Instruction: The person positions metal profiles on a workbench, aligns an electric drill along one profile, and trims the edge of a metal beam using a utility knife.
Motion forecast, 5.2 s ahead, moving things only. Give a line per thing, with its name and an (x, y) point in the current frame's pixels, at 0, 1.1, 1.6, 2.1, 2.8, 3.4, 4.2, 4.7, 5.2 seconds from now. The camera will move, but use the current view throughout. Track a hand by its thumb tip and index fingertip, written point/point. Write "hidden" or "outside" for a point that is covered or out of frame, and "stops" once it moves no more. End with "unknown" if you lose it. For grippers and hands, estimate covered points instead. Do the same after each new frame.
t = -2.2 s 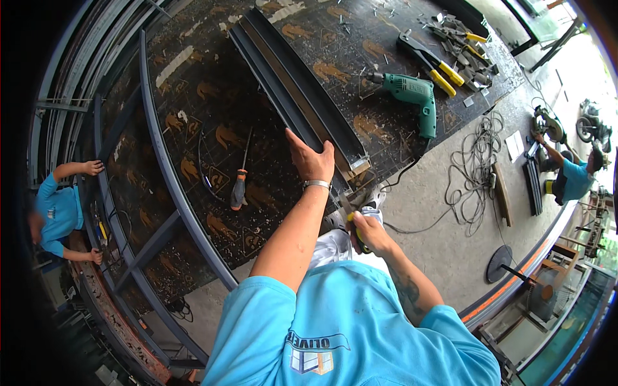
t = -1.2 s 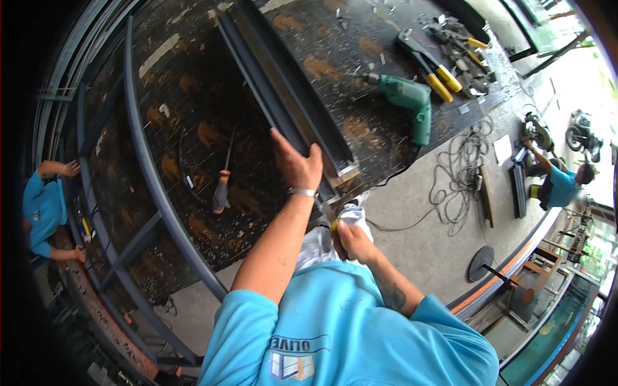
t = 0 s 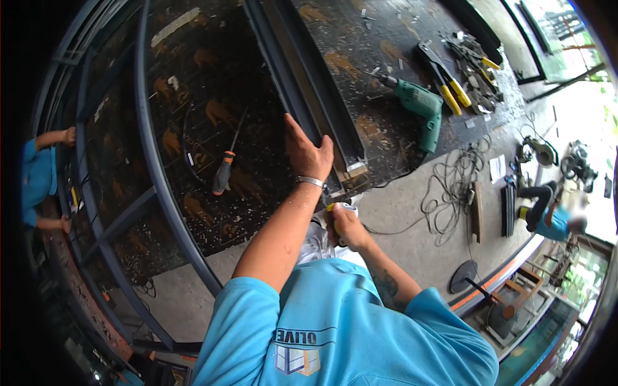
metal file with yellow and black handle: (330, 206) (340, 210) (401, 248) (363, 220) (347, 233) (350, 237) (346, 237) (342, 233) (345, 226)
dark grey metal profile: (284, 87) (289, 93) (286, 87) (274, 72) (280, 78) (280, 80) (282, 82) (277, 72) (276, 76)
left hand: (323, 137)/(283, 116) (332, 145)/(294, 123) (328, 136)/(288, 118) (317, 119)/(277, 102) (324, 122)/(282, 105) stops
right hand: (340, 212)/(333, 231) (349, 209)/(342, 233) (404, 258)/(389, 253) (357, 198)/(345, 205) (338, 198)/(332, 194) (339, 198)/(336, 199) (332, 198)/(330, 194) (333, 197)/(329, 189) (333, 191)/(332, 189)

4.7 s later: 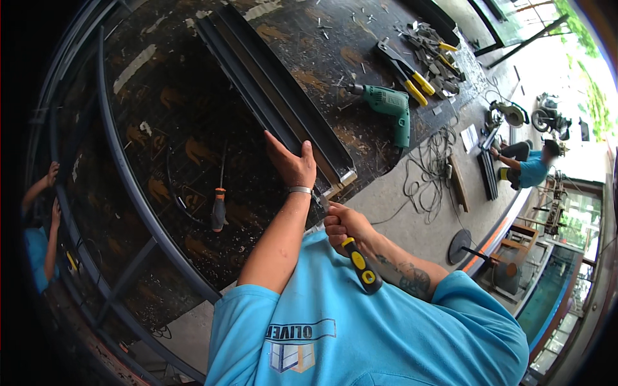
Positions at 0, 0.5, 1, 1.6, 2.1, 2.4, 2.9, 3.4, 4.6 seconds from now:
metal file with yellow and black handle: (346, 239) (348, 233) (353, 228) (356, 229) (360, 223) (365, 227) (366, 222) (361, 224) (404, 201)
dark grey metal profile: (291, 87) (291, 87) (291, 87) (291, 87) (291, 87) (291, 87) (291, 87) (291, 87) (273, 87)
right hand: (331, 209)/(325, 202) (330, 204)/(329, 202) (331, 201)/(334, 201) (335, 201)/(338, 201) (337, 198)/(341, 200) (340, 198)/(342, 197) (342, 198)/(342, 195) (338, 198)/(338, 194) (411, 220)/(397, 219)

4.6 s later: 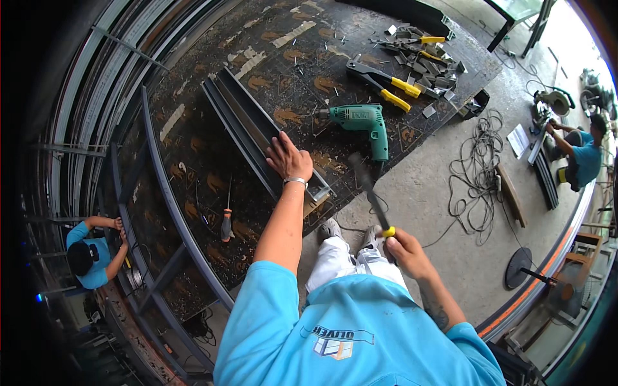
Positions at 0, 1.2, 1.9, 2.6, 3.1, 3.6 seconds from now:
metal file with yellow and black handle: (381, 218) (340, 229) (357, 225) (354, 224) (340, 216) (401, 252)
left hand: (304, 150)/(283, 132) (296, 149)/(298, 141) (300, 145)/(305, 145) (301, 148)/(306, 149) (299, 147)/(302, 146) (297, 143)/(300, 141)
right hand: (388, 238)/(377, 237) (342, 233)/(345, 243) (351, 223)/(355, 237) (352, 225)/(357, 242) (339, 219)/(343, 235) (394, 259)/(390, 272)

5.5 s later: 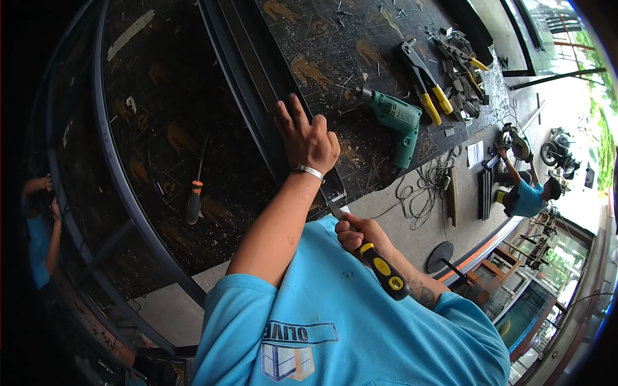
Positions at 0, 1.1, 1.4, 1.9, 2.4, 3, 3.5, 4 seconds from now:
metal file with yellow and black handle: (365, 246) (352, 245) (353, 242) (357, 239) (362, 241) (364, 238) (369, 235) (371, 233)
right hand: (346, 214)/(345, 221) (337, 211)/(339, 213) (338, 211)/(341, 215) (337, 206)/(339, 207) (341, 208)/(338, 204) (345, 205)/(344, 205) (347, 203)/(347, 205) (349, 201)/(349, 202)

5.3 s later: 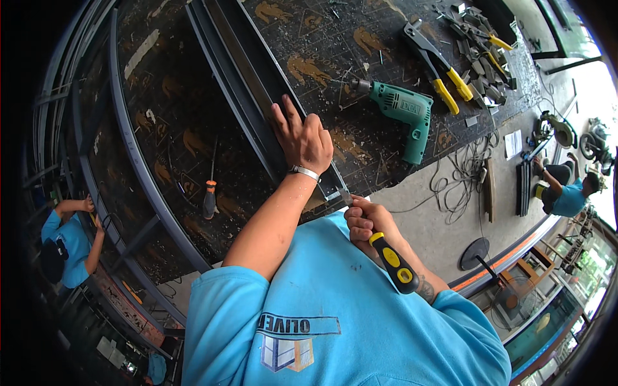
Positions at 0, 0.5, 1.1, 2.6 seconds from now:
metal file with yellow and black handle: (375, 235) (363, 231) (343, 232) (338, 103)
dark grey metal profile: (236, 98) (236, 98) (236, 98) (225, 83)
dark grey metal profile: (272, 87) (271, 76) (268, 72) (267, 63)
left hand: (320, 123)/(314, 124) (316, 120)/(309, 121) (316, 115)/(310, 112) (259, 141)/(248, 138)
right hand: (355, 201)/(352, 196) (349, 198)/(350, 198) (337, 198)/(339, 200) (301, 119)/(309, 106)

